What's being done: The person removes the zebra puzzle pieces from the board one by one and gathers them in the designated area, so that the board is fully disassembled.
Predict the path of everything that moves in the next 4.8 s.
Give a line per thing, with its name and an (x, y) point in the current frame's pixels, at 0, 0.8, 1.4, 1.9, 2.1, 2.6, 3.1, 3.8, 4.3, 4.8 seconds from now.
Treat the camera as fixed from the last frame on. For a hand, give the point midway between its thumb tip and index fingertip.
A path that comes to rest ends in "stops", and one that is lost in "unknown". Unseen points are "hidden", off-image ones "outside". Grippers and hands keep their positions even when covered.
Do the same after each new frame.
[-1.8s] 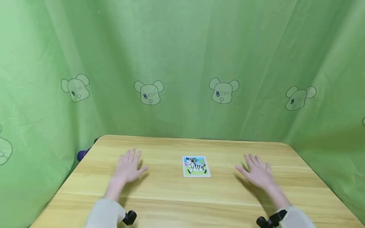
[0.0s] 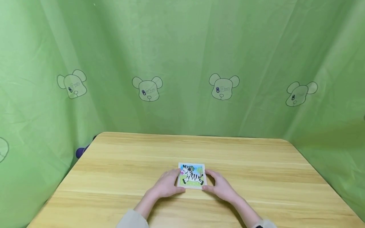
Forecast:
square wooden puzzle board: (192, 175) (191, 183) stops
blue zebra head puzzle piece: (184, 168) (183, 175) (183, 174) (183, 174) (183, 174) (183, 174) (184, 173) (203, 165) (216, 167) (215, 168)
pink zebra muzzle puzzle piece: (184, 174) (183, 182) stops
striped zebra torso puzzle piece: (192, 176) (191, 183) stops
zebra rump and tail puzzle piece: (200, 177) (199, 184) stops
zebra front hoof puzzle piece: (184, 182) (183, 190) stops
left hand: (192, 178) (190, 186) (191, 184) (195, 195) stops
right hand: (211, 177) (211, 185) (209, 174) (195, 169) (193, 171) (191, 173) (191, 172) (210, 162) (224, 164) (223, 164)

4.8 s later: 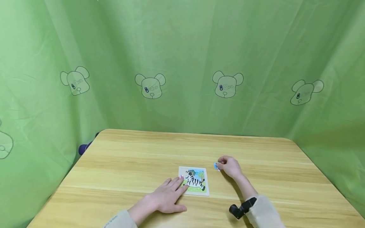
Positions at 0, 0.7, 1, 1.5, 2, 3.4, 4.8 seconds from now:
zebra mane and tree puzzle piece: (193, 172) (193, 172) (193, 172) (194, 171) (194, 172) (192, 167) (227, 167)
right hand: (226, 162) (200, 168) (200, 172) (200, 171) (201, 172) (202, 165) (238, 163)

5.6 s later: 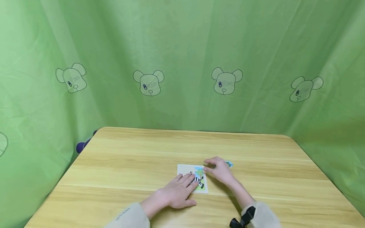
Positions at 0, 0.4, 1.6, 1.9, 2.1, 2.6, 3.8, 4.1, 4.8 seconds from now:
sky and green tree puzzle piece: (199, 171) (199, 171) (199, 169) (199, 168) (207, 166) (236, 164) stops
right hand: (212, 164) (209, 169) (209, 169) (211, 166) (218, 164) (245, 161) (247, 161) (235, 159) (196, 170)

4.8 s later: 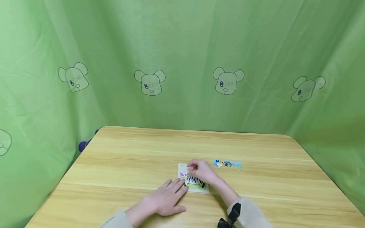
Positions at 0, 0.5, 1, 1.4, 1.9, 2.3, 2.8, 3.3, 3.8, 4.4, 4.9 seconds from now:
pink zebra muzzle puzzle piece: (184, 175) (184, 175) (184, 175) (188, 172) (214, 170) (219, 171) stops
right hand: (196, 170) (194, 176) (195, 173) (198, 171) (223, 167) (229, 168) (229, 169) (229, 167) (207, 167) (201, 173) (201, 173)

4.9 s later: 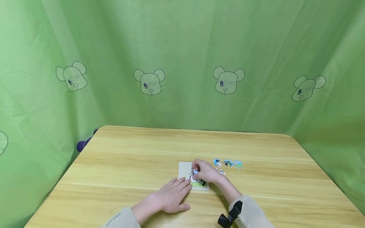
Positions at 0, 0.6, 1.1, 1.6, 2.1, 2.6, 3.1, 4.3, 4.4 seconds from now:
striped zebra torso puzzle piece: (193, 175) (193, 175) (193, 174) (193, 174) (200, 170) (229, 171) stops
right hand: (201, 173) (201, 172) (201, 172) (201, 172) (209, 165) (236, 165) (240, 170) (210, 169) (209, 171)

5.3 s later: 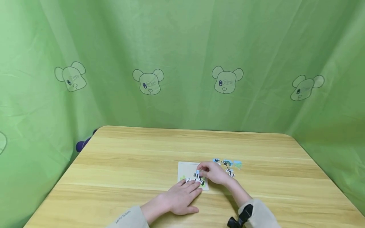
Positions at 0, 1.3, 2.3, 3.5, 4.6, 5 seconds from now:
zebra rump and tail puzzle piece: (198, 175) (241, 173) stops
right hand: (207, 171) (247, 171) (250, 169) (203, 172) (193, 179) (193, 176)

